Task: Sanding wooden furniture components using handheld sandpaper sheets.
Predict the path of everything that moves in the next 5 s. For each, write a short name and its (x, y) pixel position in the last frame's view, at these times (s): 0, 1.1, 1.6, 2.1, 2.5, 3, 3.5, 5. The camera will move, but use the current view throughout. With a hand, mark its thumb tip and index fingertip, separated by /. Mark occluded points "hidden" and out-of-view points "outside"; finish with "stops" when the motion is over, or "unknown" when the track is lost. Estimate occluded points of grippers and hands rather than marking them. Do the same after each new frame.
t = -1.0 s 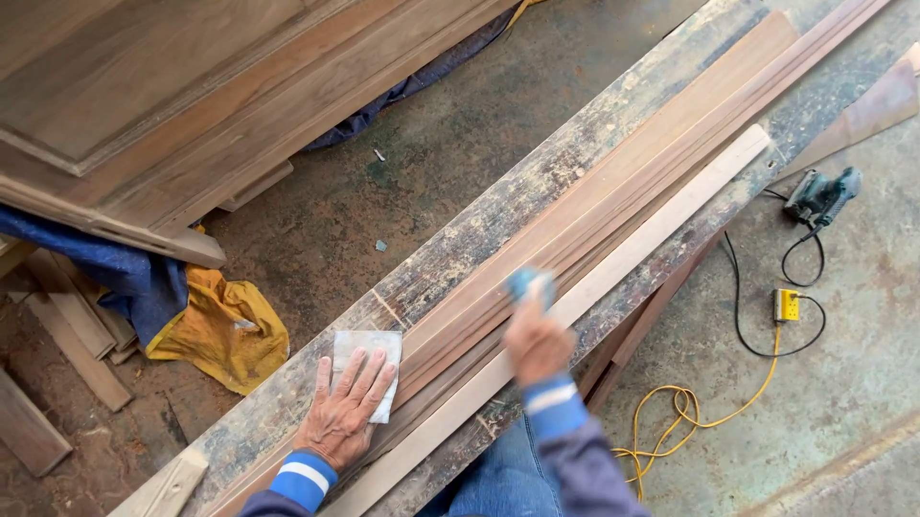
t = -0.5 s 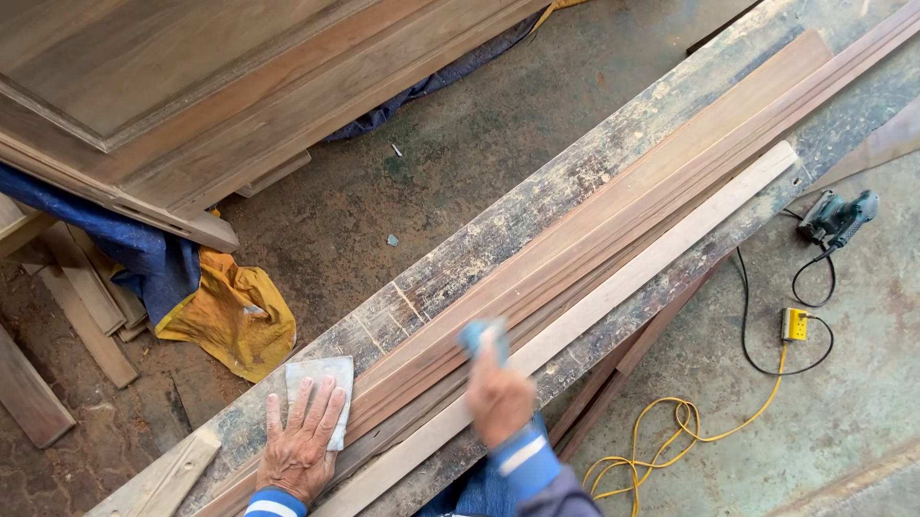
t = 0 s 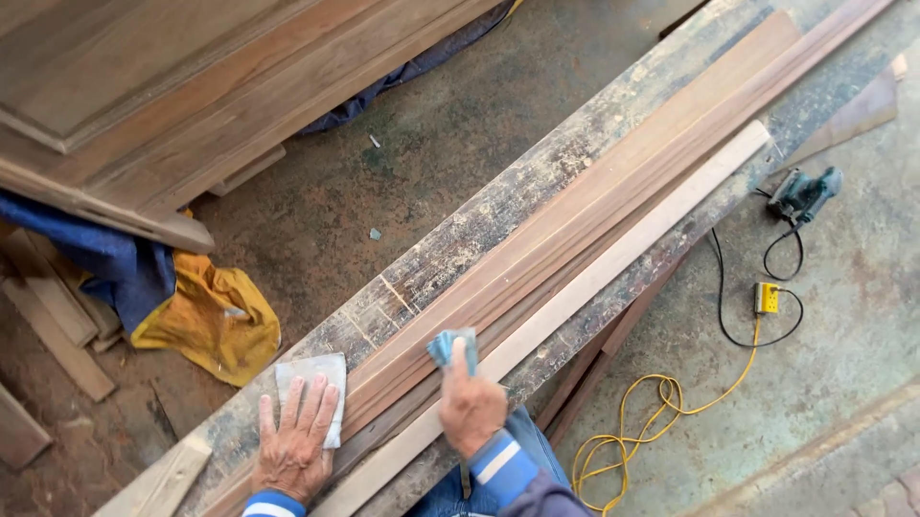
blue folded sandpaper: (453, 349) (443, 337) (500, 303) (612, 224) (712, 123) (729, 105) (737, 112) (761, 65)
grey sandpaper sheet: (310, 396) (312, 384) (400, 330) (476, 283) (503, 267) (484, 280) (524, 261) (677, 159)
long grooved wooden molding strip: (532, 284) (521, 276) (592, 220) (651, 173) (654, 165) (652, 167) (681, 150) (711, 129)
right hand: (454, 368)/(472, 335) (437, 349)/(467, 326) (493, 319)/(523, 295) (614, 233)/(631, 209) (700, 125)/(732, 103) (718, 115)/(746, 92) (726, 116)/(755, 101) (755, 79)/(761, 63)

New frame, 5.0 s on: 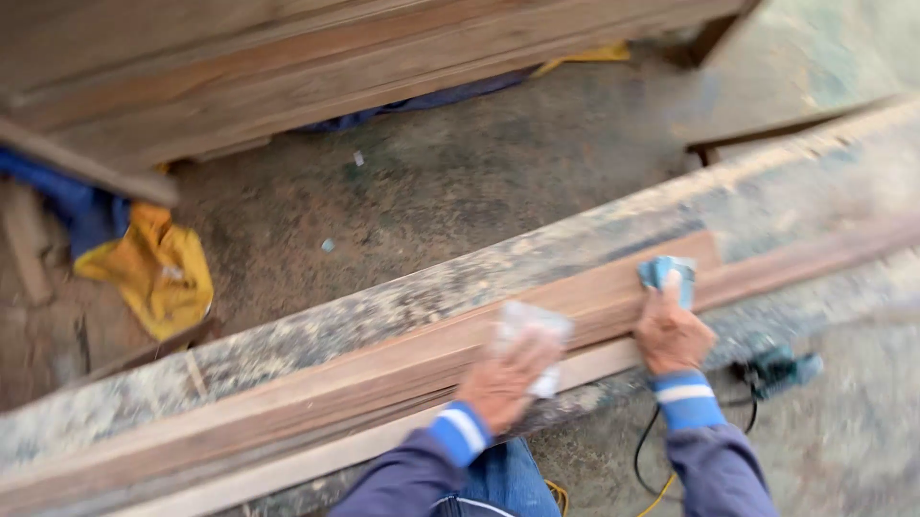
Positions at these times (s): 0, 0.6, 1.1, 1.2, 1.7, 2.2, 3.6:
blue folded sandpaper: (667, 277) (410, 381) (384, 375) (343, 389) (339, 382) (345, 383) (175, 447)
grey sandpaper sheet: (529, 345) (199, 414) (197, 416) (197, 416) (201, 415) (22, 462) outside
long grooved wooden molding strip: (575, 329) (353, 392) (306, 413) (283, 413) (264, 424) (223, 431) (224, 435)
left hand: (527, 390)/(554, 350) (248, 422)/(212, 395) (249, 420)/(205, 397) (248, 417)/(205, 396) (256, 419)/(207, 397) (89, 457)/(38, 441) (22, 476)/(4, 443)
right hand: (653, 290)/(670, 274) (441, 406)/(405, 376) (417, 394)/(372, 368) (377, 409)/(330, 384) (364, 407)/(328, 375) (355, 410)/(336, 380) (181, 475)/(178, 478)

